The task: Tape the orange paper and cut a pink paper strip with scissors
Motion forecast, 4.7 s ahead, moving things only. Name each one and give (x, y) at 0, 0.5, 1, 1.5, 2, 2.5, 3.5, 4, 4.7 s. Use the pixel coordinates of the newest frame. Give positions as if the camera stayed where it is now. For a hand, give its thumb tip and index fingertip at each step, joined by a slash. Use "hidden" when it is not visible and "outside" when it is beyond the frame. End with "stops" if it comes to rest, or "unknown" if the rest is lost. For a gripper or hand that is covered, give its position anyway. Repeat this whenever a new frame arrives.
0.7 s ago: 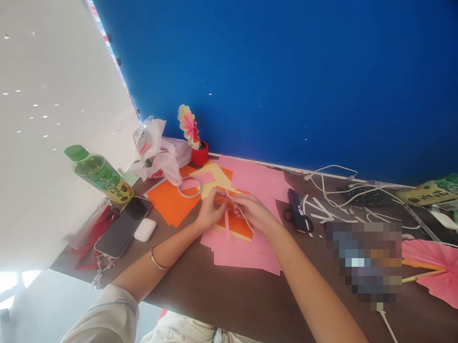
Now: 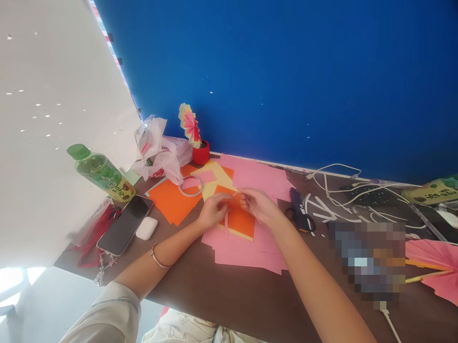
pink paper strip: (227, 212) (235, 198) (230, 202) (227, 202) (225, 206) stops
left hand: (224, 206)/(234, 199) (228, 201)/(229, 199) (228, 194)/(220, 194) (228, 195)/(221, 195) (226, 194)/(224, 194) (223, 191)/(223, 194) (222, 188)/(219, 192) (220, 188)/(221, 191) (223, 190)/(222, 193)
right hand: (239, 189)/(241, 193) (236, 193)/(238, 199) (229, 195)/(235, 207) (227, 192)/(235, 207) (225, 194)/(233, 208) (223, 197)/(230, 209) (223, 197)/(226, 203) stops

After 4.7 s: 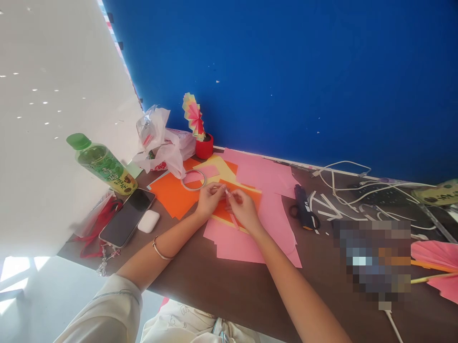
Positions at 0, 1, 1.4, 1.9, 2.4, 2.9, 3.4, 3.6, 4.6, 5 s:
pink paper strip: (230, 204) (231, 204) (231, 205) (230, 204) (232, 204) (232, 204) (230, 200) (230, 199) (226, 194) (225, 193)

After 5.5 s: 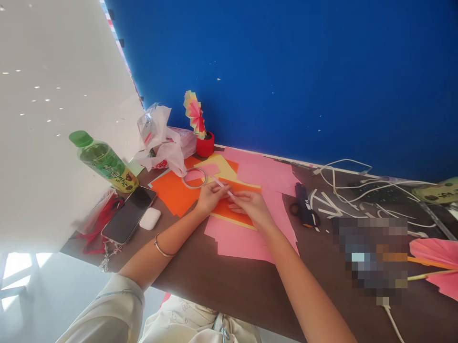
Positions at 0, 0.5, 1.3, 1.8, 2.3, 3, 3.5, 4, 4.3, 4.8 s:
pink paper strip: (228, 192) (229, 193) (230, 196) (230, 194) (235, 195) (239, 197) (239, 194) (240, 194) stops
left hand: (231, 187)/(229, 185) (230, 186)/(228, 184) (232, 191)/(233, 190) (230, 185)/(230, 187) (230, 189)/(230, 183) (226, 183)/(233, 187) (220, 177)/(231, 187) (227, 183)/(228, 188) (225, 182)/(226, 186) (223, 182)/(225, 184)
right hand: (229, 194)/(233, 194) (245, 191)/(245, 203) (233, 199)/(232, 205) (241, 208)/(241, 206) (257, 209)/(248, 208) (259, 206)/(258, 206) (262, 206)/(259, 207) (262, 206)/(260, 206) (261, 207)/(257, 208) (264, 209)/(258, 205)

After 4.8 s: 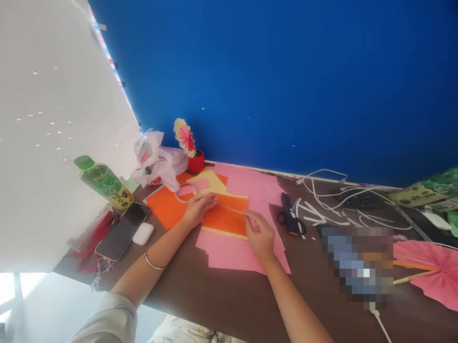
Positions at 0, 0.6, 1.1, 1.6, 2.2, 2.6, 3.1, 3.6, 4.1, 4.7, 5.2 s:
left hand: (211, 194)/(213, 197) (214, 197)/(214, 194) (220, 203)/(225, 209) (226, 213)/(230, 209) (231, 221)/(232, 224) (228, 222)/(233, 224) (227, 223)/(233, 224) (229, 223)/(234, 225) (227, 224)/(232, 226) (226, 223)/(229, 227) (226, 225)/(229, 229)
right hand: (248, 218)/(242, 215) (249, 212)/(254, 209) (230, 220)/(233, 218) (231, 222)/(231, 222) (237, 220)/(237, 218) (236, 222)/(229, 220) (238, 223)/(230, 221) (237, 223)/(231, 223) (236, 224)/(229, 223) (234, 225)/(226, 223) (233, 224)/(229, 226)

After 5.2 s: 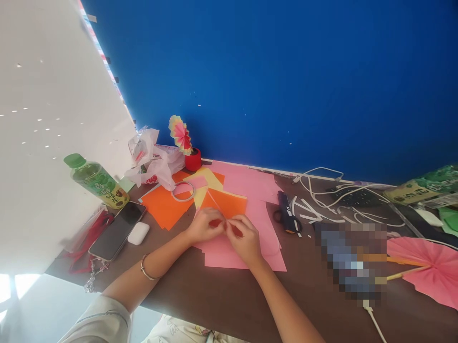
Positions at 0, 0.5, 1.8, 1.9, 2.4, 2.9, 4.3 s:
pink paper strip: (217, 207) (220, 219) (223, 223) (234, 226) (257, 243) (242, 219) (226, 203)
orange paper with yellow edges: (223, 212) (223, 212) (223, 212) (223, 212) (221, 213) (241, 221) (237, 220)
white tape backing strip: hidden (237, 214) (288, 219) stops
left hand: (222, 223)/(225, 228) (214, 219)/(214, 223) (216, 220)/(214, 231) (213, 210)/(216, 222) (214, 193)/(209, 187) (224, 199)/(222, 200) (220, 206)/(228, 202)
right hand: (230, 223)/(226, 225) (247, 214)/(245, 215) (227, 226)/(225, 226) (232, 223)/(231, 226) (244, 215)/(246, 220) (235, 211)/(241, 218) (222, 202)/(231, 206)

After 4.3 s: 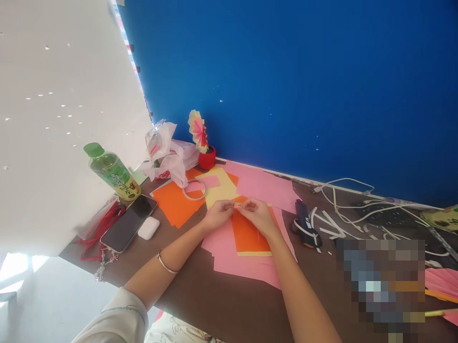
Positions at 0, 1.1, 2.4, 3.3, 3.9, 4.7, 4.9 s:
left hand: (234, 210)/(242, 206) (231, 205)/(238, 210) (237, 205)/(236, 200) stops
right hand: (237, 205)/(245, 211) (241, 204)/(237, 205) stops

